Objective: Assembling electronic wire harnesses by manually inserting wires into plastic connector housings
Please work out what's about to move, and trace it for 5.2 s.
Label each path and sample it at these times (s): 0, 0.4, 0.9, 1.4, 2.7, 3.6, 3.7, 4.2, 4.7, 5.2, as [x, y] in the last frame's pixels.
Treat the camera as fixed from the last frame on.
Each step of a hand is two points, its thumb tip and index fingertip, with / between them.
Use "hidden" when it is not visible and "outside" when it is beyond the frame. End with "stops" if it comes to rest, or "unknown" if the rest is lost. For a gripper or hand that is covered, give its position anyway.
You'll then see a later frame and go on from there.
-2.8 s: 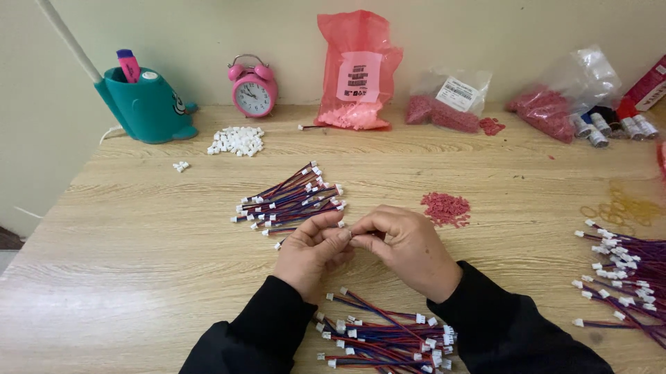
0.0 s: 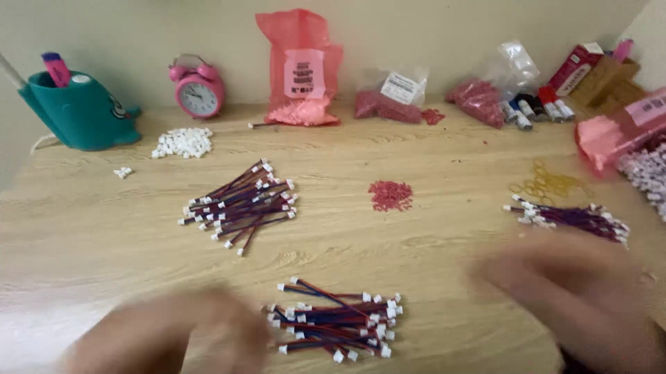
red and blue wire with white connectors: [330, 293] [335, 296] [338, 256] [329, 203] [324, 213] [322, 214] [307, 211] [267, 219] hidden hidden
red and blue wire with white connectors: [325, 295] [325, 295] [325, 295] [325, 295] [325, 295] [325, 295] [325, 295] [325, 273] [325, 246] [326, 249]
left hand: [271, 316]/[276, 286] [306, 278]/[310, 269] [303, 245]/[306, 241] [300, 215]/[305, 209] [298, 218]/[296, 205] [298, 213]/[294, 196] [290, 206]/[284, 188] [260, 220]/[259, 205] [296, 245]/[301, 230] [291, 233]/[300, 239]
right hand: [458, 246]/[450, 250] [413, 195]/[419, 199] [425, 179]/[428, 181] [330, 219]/[324, 205] [297, 217]/[301, 214] [304, 215]/[293, 211] [297, 217]/[289, 206] [332, 272]/[338, 273] [422, 204]/[414, 198] [423, 207]/[419, 204]

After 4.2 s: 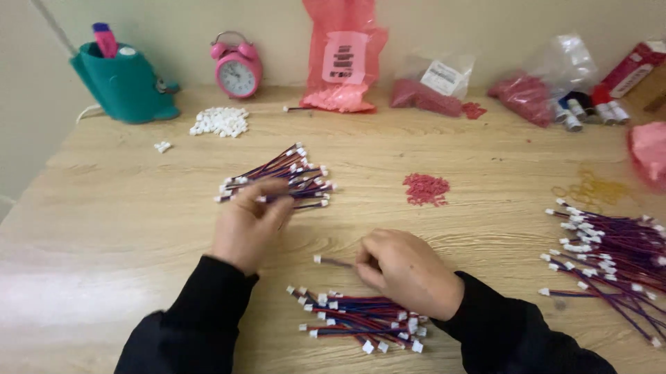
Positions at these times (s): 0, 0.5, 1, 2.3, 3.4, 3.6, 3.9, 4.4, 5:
red and blue wire with white connectors: [354, 266] [353, 239] [353, 242] [356, 229] [360, 202] [363, 202] [355, 211] [353, 218] [351, 221]
left hand: [291, 207]/[291, 192] [325, 235]/[331, 221] [321, 223]/[328, 229] [323, 228]/[328, 225] [318, 215]/[316, 201] [321, 215]/[317, 200] [324, 217]/[321, 202] stops
right hand: [361, 266]/[367, 267] [457, 204]/[447, 197] [456, 207]/[451, 203] [444, 206]/[447, 211] [331, 212]/[325, 208] [330, 211]/[328, 210] [325, 218]/[325, 217] [321, 219]/[322, 219] [330, 223]/[323, 219]

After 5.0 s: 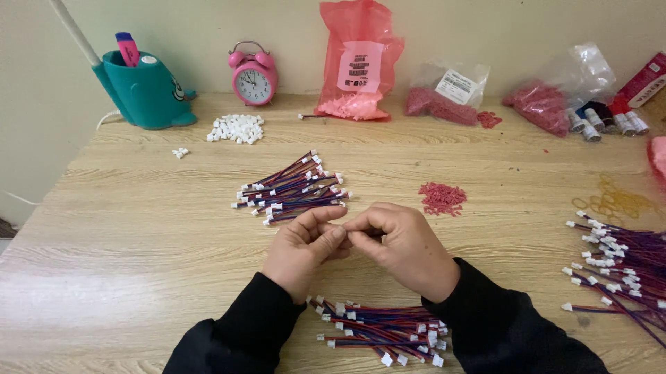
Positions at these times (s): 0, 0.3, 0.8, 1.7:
red and blue wire with white connectors: [371, 233] [323, 217] hidden hidden
red and blue wire with white connectors: hidden [386, 312] [395, 280] [386, 255]
left hand: [343, 230]/[343, 212] [322, 217]/[318, 200] [335, 231]/[338, 220] [346, 239]/[350, 239]
right hand: [353, 234]/[346, 231] [363, 234]/[351, 225] [401, 285]/[413, 288] [478, 217]/[463, 220]

